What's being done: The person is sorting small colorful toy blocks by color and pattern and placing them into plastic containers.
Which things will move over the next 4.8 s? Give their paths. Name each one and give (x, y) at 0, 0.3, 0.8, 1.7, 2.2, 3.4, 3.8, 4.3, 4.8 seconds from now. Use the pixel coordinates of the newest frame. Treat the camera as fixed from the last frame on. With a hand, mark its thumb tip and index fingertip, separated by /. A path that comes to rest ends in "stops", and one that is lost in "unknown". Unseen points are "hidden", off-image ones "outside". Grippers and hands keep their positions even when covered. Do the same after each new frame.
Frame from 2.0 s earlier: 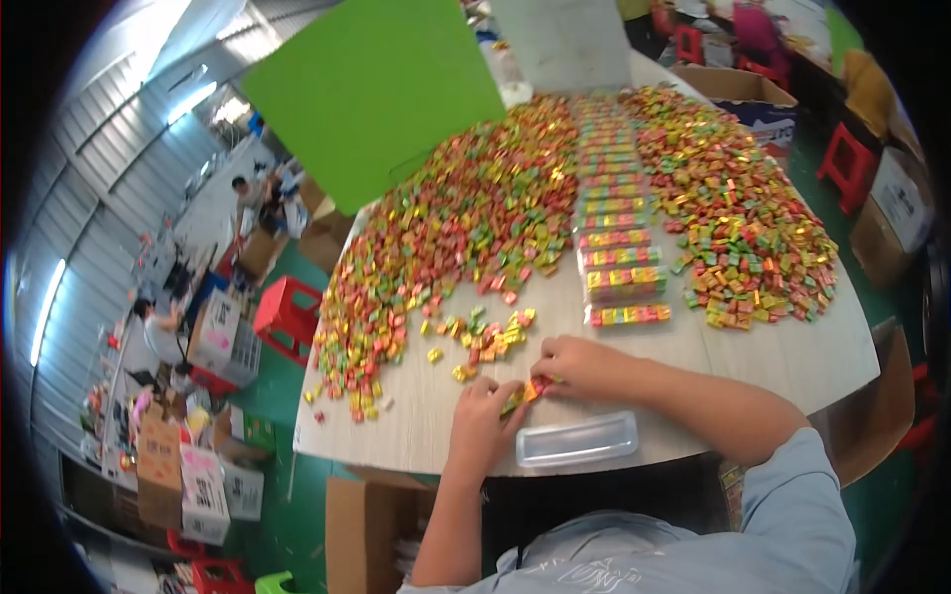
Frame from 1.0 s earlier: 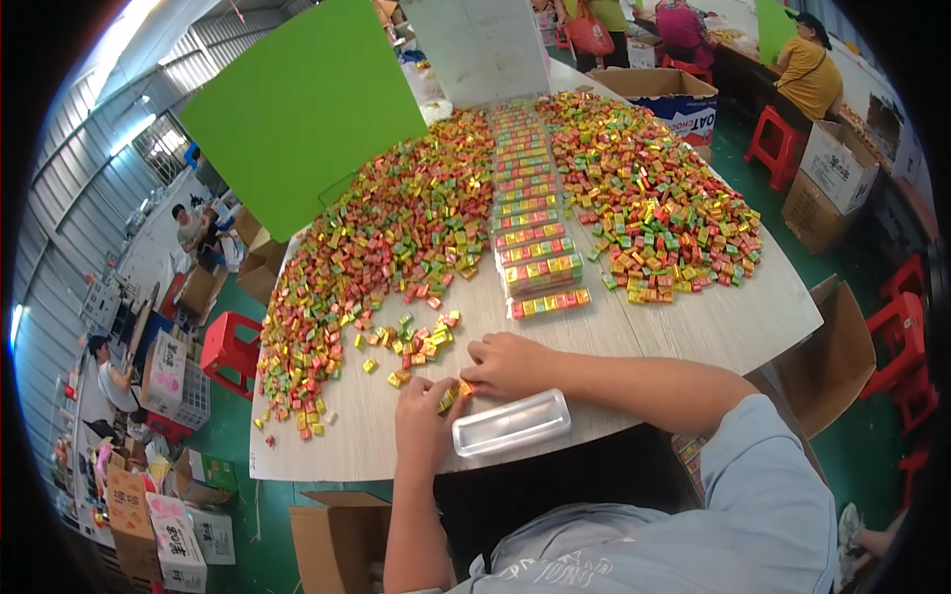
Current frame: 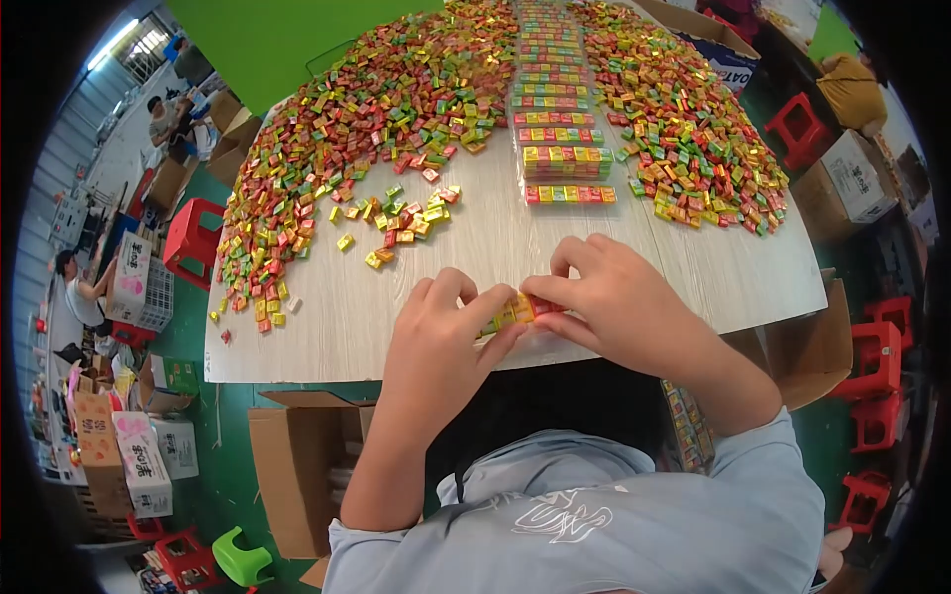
stack of clear plastic trays: (538, 336) (538, 336) (518, 341) (522, 342) (509, 334) (531, 336) stops
row of colorful blocks with yellow and green ends: (520, 309) (525, 325) (523, 335) (525, 332) (559, 295) (574, 193) stops
left hand: (509, 329)/(503, 294) (506, 348)/(494, 314) (512, 354)/(492, 330) (522, 369)/(458, 295) (531, 370)/(466, 288) (525, 379)/(477, 315) (509, 373)/(464, 307) (432, 263)/(416, 227) (433, 289)/(418, 272)
right hand: (547, 324)/(535, 290) (557, 343)/(545, 305) (567, 372)/(560, 323) (569, 350)/(566, 326) (595, 305)/(604, 280) (604, 212)/(602, 194) (597, 210)/(596, 191) (461, 237)/(443, 222) (459, 255)/(453, 244)

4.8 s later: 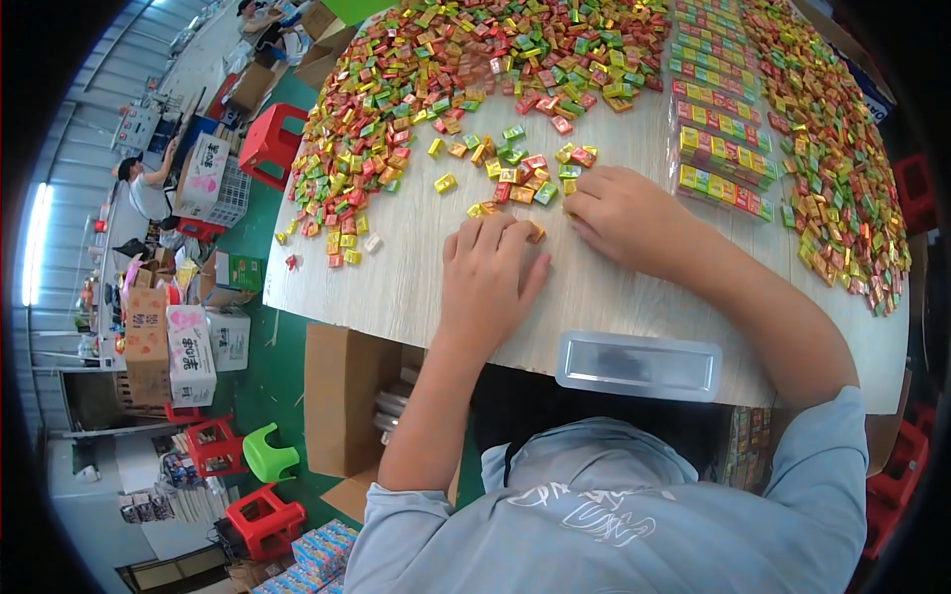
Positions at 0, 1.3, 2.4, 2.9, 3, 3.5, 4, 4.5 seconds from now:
row of colorful blocks with orange end: hidden hidden (576, 232) (570, 244) (567, 249) (571, 246) stops
left hand: (539, 260)/(526, 236) (529, 278)/(524, 265) (558, 287)/(547, 243) (563, 292)/(551, 253) (554, 287)/(542, 252) (500, 242)/(490, 213) (516, 277)/(508, 262) (535, 280)/(522, 254)
right hand: (577, 227)/(573, 213) (548, 282)/(546, 262) (571, 250)/(562, 224) (569, 258)/(561, 231) (568, 242)/(562, 215) (575, 207)/(571, 189) (616, 206)/(615, 201) (605, 189)/(604, 177)

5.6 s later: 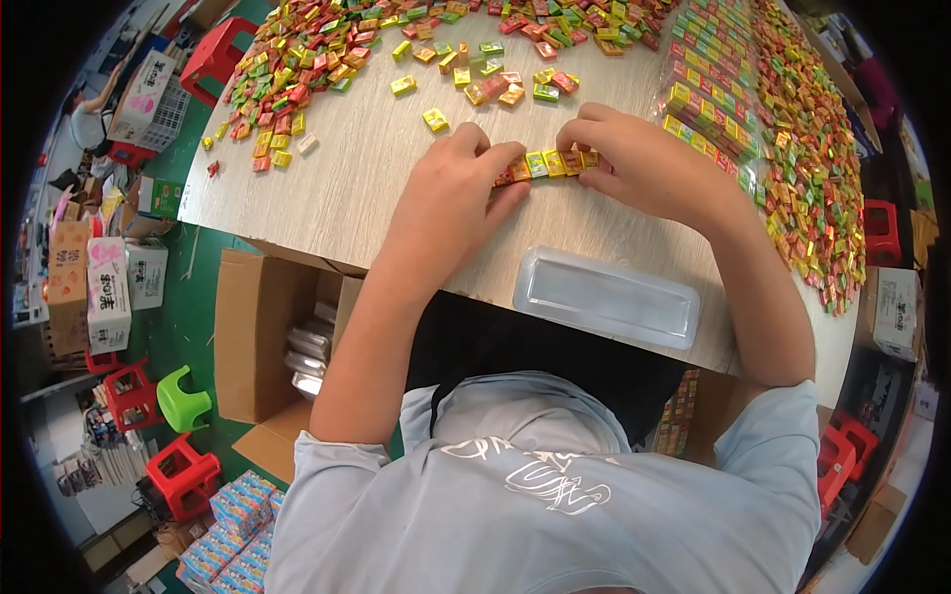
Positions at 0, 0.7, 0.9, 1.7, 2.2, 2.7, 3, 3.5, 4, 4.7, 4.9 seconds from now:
stack of clear plastic trays: (606, 297) (606, 297) (606, 297) (601, 313) (601, 313) (593, 317) (591, 312) (611, 313) (613, 312) (626, 302) (626, 302)
row of colorful blocks with orange end: (544, 163) (548, 160) (586, 192) (605, 309) (604, 308) (601, 311) (601, 304) (632, 285) (705, 154) stops
left hand: (519, 189)/(513, 157) (526, 182)/(521, 152) (545, 211)/(553, 167) (582, 332)/(567, 282) (572, 324)/(574, 276) (575, 330)/(581, 284) (582, 330)/(584, 272) (584, 331)/(574, 221) (597, 345)/(591, 250) (572, 311)/(552, 204) (508, 150)/(504, 102)
right hand: (586, 175)/(568, 150) (573, 179)/(560, 148) (617, 220)/(605, 173) (638, 356)/(651, 310) (619, 360)/(634, 321) (597, 346)/(622, 295) (598, 346)/(621, 302) (651, 328)/(671, 297) (720, 183)/(732, 167) (715, 178)/(722, 157) (652, 153)/(644, 120)

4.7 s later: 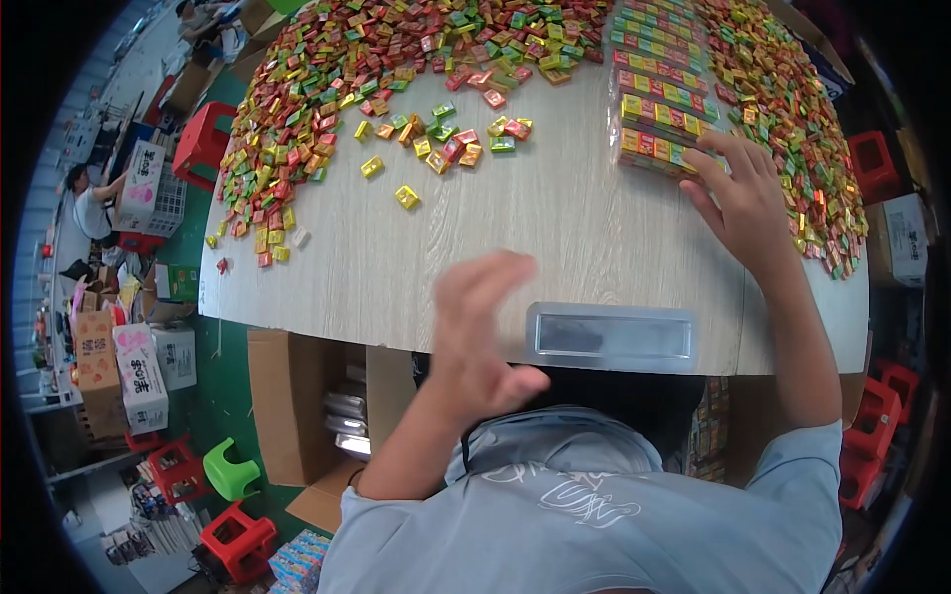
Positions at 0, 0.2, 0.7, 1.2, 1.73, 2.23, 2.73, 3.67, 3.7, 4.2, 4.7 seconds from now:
row of colorful blocks with yellow and red ends: hidden hidden hidden hidden hidden hidden hidden (499, 236) (499, 238) (491, 263) hidden
left hand: (558, 359)/(522, 263) (478, 213)/(464, 167) (485, 186)/(479, 172) (490, 233)/(481, 211) (482, 241)/(477, 203) (465, 240)/(462, 215) (471, 217)/(476, 176) (485, 263)/(475, 229) (484, 266)/(474, 232) (475, 286)/(467, 250) (398, 247)/(407, 225)
right hand: (689, 180)/(690, 157) (619, 175)/(603, 145) (535, 168)/(522, 150) (526, 210)/(522, 192) (524, 184)/(520, 168) (532, 219)/(532, 204) (516, 220)/(508, 196) (516, 247)/(497, 212) (515, 251)/(497, 217) (504, 279)/(486, 247) (435, 263)/(433, 225)

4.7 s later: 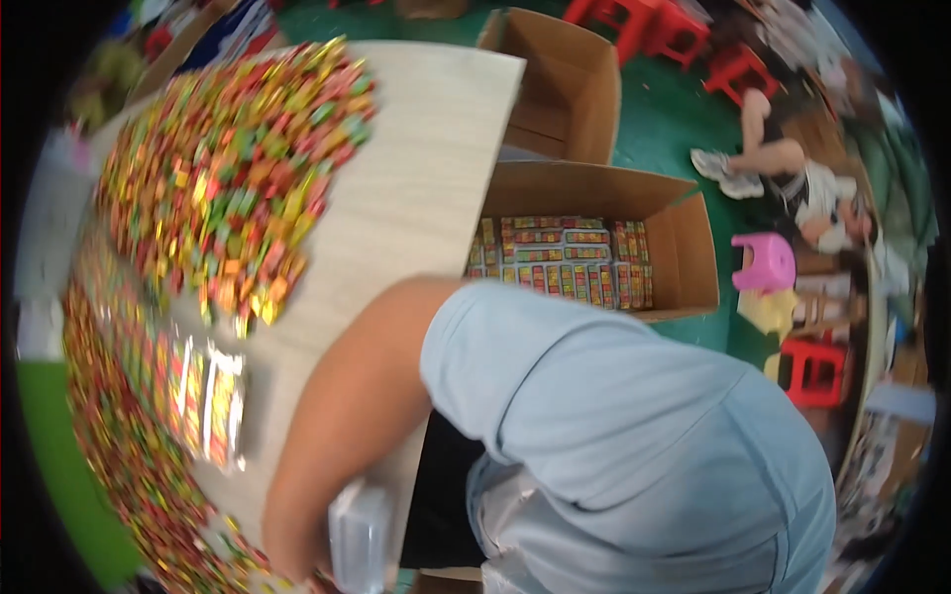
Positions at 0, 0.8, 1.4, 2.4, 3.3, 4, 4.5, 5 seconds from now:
row of colorful blocks with yellow and red ends: hidden hidden hidden (304, 578) (308, 576) (306, 575) (306, 576) (300, 557)
left hand: (322, 587)/(307, 574) (346, 582)/(298, 588) (348, 560)/(313, 562) (324, 574)/(288, 580) (339, 580)/(324, 582) (338, 576)/(319, 581) (333, 568)/(306, 572) (318, 549)/(295, 548)
right hand: (334, 566)/(307, 557) (522, 477)/(479, 465) (355, 574)/(333, 574) (307, 553)/(280, 556) (285, 511)/(281, 520) (258, 530)/(248, 533) (269, 507)/(261, 504) (307, 520)/(286, 526)

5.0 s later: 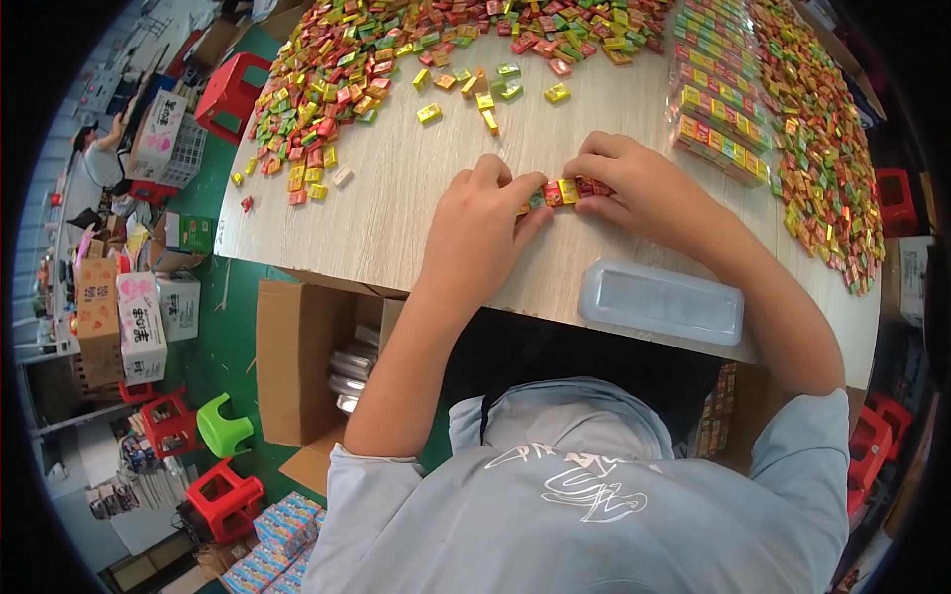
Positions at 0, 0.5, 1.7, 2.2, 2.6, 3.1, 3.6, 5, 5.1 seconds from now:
stack of clear plastic trays: (661, 303) (661, 303) (646, 306) (639, 306) (659, 306) stops
row of colorful blocks with yellow and red ends: (556, 193) (687, 255) (667, 298) (667, 300) (726, 181) (722, 139) (718, 129) stops
short row of orange, yellow and green blocks: hidden hidden hidden hidden hidden (483, 149) (484, 146) (487, 169) (487, 169)
left hand: (539, 213)/(538, 181) (634, 265)/(660, 226) (605, 321)/(613, 245) (607, 323)/(601, 226) (589, 290)/(570, 185) (495, 186)/(469, 125) (506, 205)/(493, 145) (490, 191)/(476, 140) (491, 191)/(477, 140)
right hand: (587, 207)/(572, 177) (709, 283)/(707, 235) (673, 345)/(686, 289) (677, 333)/(684, 302) (753, 214)/(756, 197) (737, 160)/(740, 142) (520, 110)/(505, 92) (582, 82)/(579, 73) (593, 90)/(592, 81)

